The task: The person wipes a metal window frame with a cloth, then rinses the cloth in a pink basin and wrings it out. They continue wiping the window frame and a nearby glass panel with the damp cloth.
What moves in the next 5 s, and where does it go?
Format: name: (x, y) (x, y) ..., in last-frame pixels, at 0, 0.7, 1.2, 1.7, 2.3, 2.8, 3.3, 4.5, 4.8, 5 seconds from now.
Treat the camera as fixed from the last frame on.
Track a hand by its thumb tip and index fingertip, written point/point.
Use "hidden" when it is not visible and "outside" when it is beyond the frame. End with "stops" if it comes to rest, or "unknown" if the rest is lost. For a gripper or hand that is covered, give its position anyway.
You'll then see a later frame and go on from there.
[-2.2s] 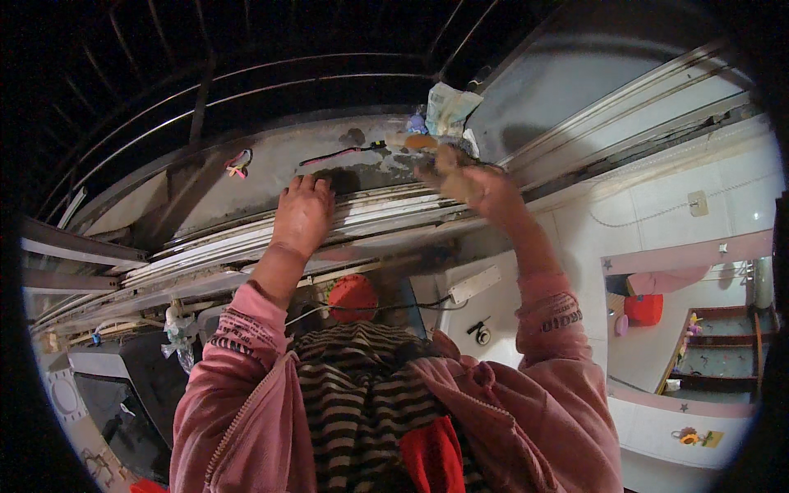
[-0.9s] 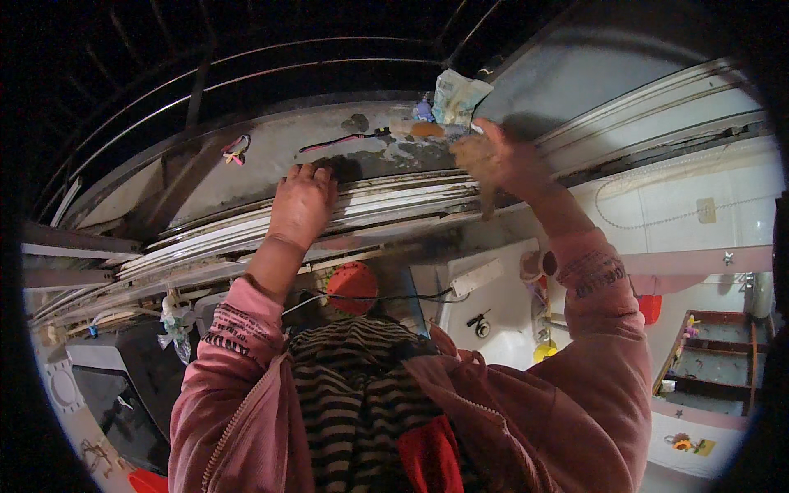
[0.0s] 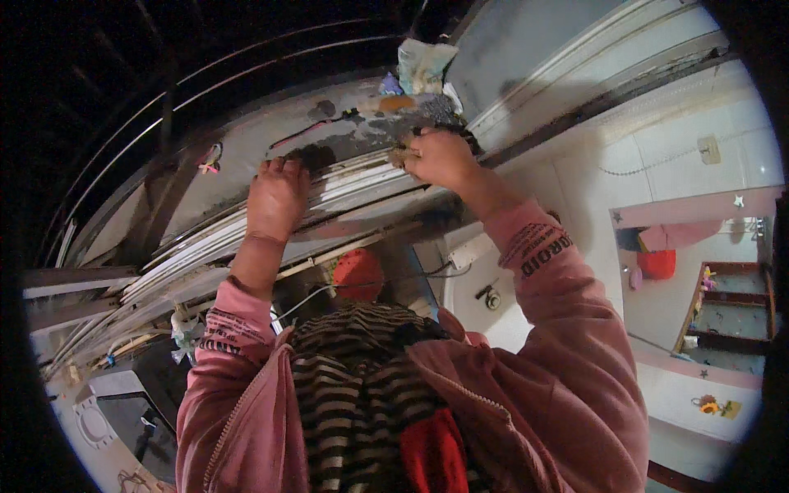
brown cleaning cloth: (402, 153) (345, 140) (345, 140) (345, 140) (345, 140) (345, 140) (366, 138) (437, 103) (360, 171) (390, 162)
left hand: (303, 172)/(295, 164) (301, 173)/(294, 162) (301, 173)/(294, 166) (301, 175)/(296, 165) (307, 177)/(301, 168) (306, 180)/(303, 165) (352, 154)/(373, 133) (423, 100)/(429, 82) (339, 182)/(351, 161) (381, 173)/(387, 163)
right hand: (403, 158)/(415, 149) (449, 138)/(451, 138) (466, 161)/(469, 160) (460, 151)/(453, 150) (478, 173)/(473, 159) (446, 191)/(428, 174) (453, 191)/(441, 173) (485, 265)/(475, 253) (472, 259)/(461, 248) (464, 254)/(454, 244)

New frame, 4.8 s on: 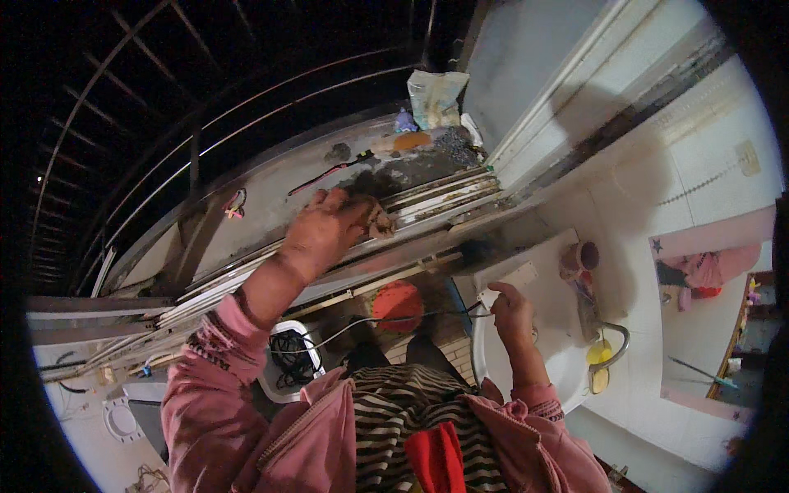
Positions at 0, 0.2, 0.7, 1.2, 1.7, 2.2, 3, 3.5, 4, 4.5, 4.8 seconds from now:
brown cleaning cloth: (371, 218) (405, 205) (465, 175) (350, 220) (327, 232) (185, 309) (333, 231) (428, 184) (474, 189) (385, 376) (352, 404)
left hand: (354, 228)/(365, 206) (398, 215)/(406, 204) (466, 177)/(467, 157) (321, 223)/(334, 194) (317, 301)/(313, 265) (295, 345)/(295, 328) (301, 344)/(301, 328) (282, 410)/(281, 400) (309, 434)/(308, 424) (320, 468)/(317, 459) (342, 481)/(337, 474)
right hand: (500, 298)/(490, 287) (492, 293)/(483, 283) (475, 274)/(468, 264) (376, 239)/(386, 192) (343, 238)/(320, 212) (196, 310)/(181, 298) (343, 239)/(327, 220) (432, 191)/(427, 168) (509, 166)/(462, 159) (385, 346)/(362, 360) (338, 380)/(332, 392)

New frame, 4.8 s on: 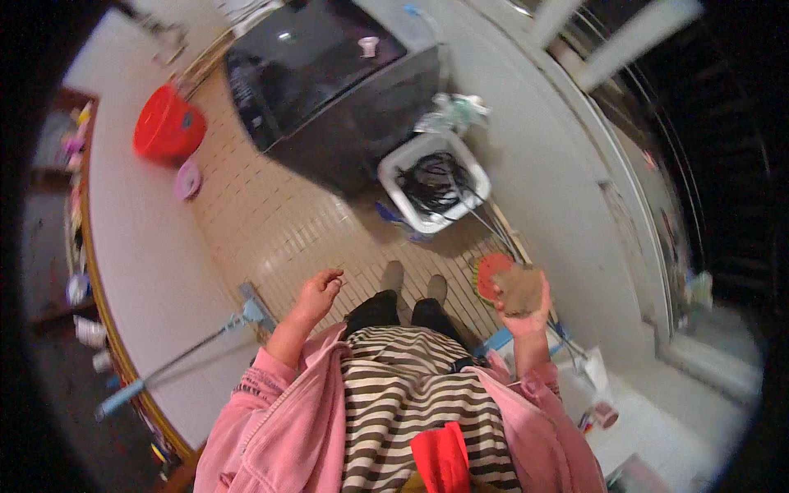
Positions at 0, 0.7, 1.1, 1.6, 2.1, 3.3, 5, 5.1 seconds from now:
brown cleaning cloth: (518, 290) (471, 231) (364, 214) (250, 186) (184, 164) (160, 161) (204, 180) (204, 179)
left hand: (337, 282)/(340, 272) (330, 389)/(330, 389) (290, 359)/(292, 358) (229, 266)/(231, 263) (197, 272)/(198, 270) (156, 167)/(160, 168) (206, 187)/(206, 185) (206, 186)/(206, 184)
right hand: (545, 272)/(517, 264) (482, 204)/(458, 214) (366, 181)/(351, 200) (248, 154)/(244, 174) (183, 143)/(182, 161) (159, 149)/(159, 162) (210, 177)/(211, 177) (209, 177)/(210, 177)

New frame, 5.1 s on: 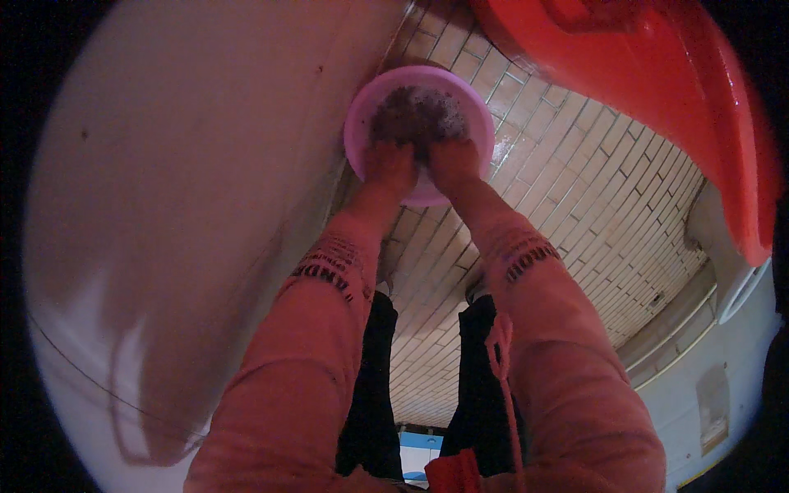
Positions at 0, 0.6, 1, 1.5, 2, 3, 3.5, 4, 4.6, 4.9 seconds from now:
brown cleaning cloth: (413, 127) (415, 145) (427, 145) (448, 144) (412, 188) (411, 130) (408, 131) (411, 139) (415, 194) (403, 165)
left hand: (404, 165)/(405, 144) (367, 176)/(357, 169) (425, 162)/(423, 138) (408, 174)/(413, 148) (392, 156)/(394, 141) (390, 159)/(391, 152) (364, 182)/(366, 162) (406, 173)/(399, 157) (420, 239)/(409, 216) (389, 135)/(371, 124)
right hand: (430, 153)/(430, 151) (437, 172)/(449, 155) (425, 178)/(438, 175) (421, 186)/(443, 175) (410, 245)/(416, 224) (439, 151)/(433, 146) (450, 155)/(437, 141) (415, 160)/(412, 156) (414, 148)/(398, 157) (419, 147)/(399, 147)

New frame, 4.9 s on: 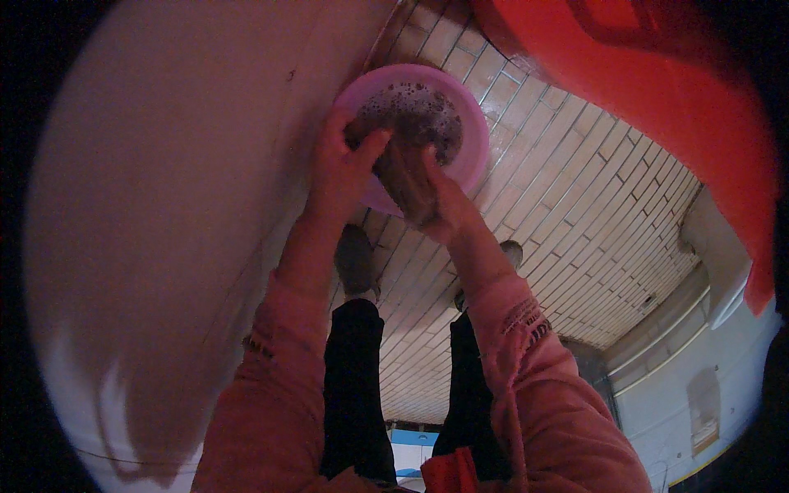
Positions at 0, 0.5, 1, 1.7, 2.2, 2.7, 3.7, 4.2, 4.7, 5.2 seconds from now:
brown cleaning cloth: (401, 170) (398, 178) (397, 166) (394, 221) (404, 208) (397, 195) (439, 226) (520, 116) (443, 336) outside
left hand: (387, 137)/(367, 124) (364, 122)/(388, 138) (405, 118)/(403, 131) (320, 136)/(390, 124) (353, 141)/(401, 124) (411, 143)/(418, 137) (430, 223)/(428, 194) (456, 253)/(463, 226) (445, 344)/(448, 318) outside
right hand: (419, 152)/(397, 149) (415, 173)/(379, 164) (376, 195)/(383, 192) (399, 207)/(374, 231) (430, 187)/(385, 200) (372, 209)/(369, 213) (448, 245)/(450, 220) (509, 134)/(523, 123) (426, 329)/(426, 313) outside

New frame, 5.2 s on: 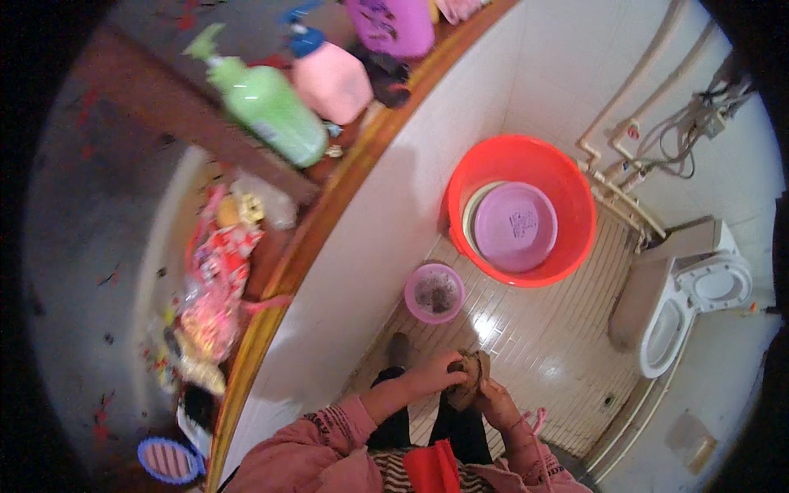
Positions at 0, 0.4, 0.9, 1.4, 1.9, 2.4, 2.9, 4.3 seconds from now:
brown cleaning cloth: (469, 378) (481, 367) (506, 372) (494, 412) (434, 409) (79, 417) (62, 240) hidden
left hand: (464, 377)/(464, 359) (438, 383)/(433, 374) (437, 371)/(446, 358) (507, 424)/(518, 407) (456, 422)/(494, 378) unknown
right hand: (478, 382)/(467, 378) (507, 376)/(499, 361) (568, 359)/(556, 367) (534, 464)/(498, 423) (587, 389)/(568, 366) (590, 362)/(576, 349) (598, 377)/(582, 359) (222, 394)/(204, 335)

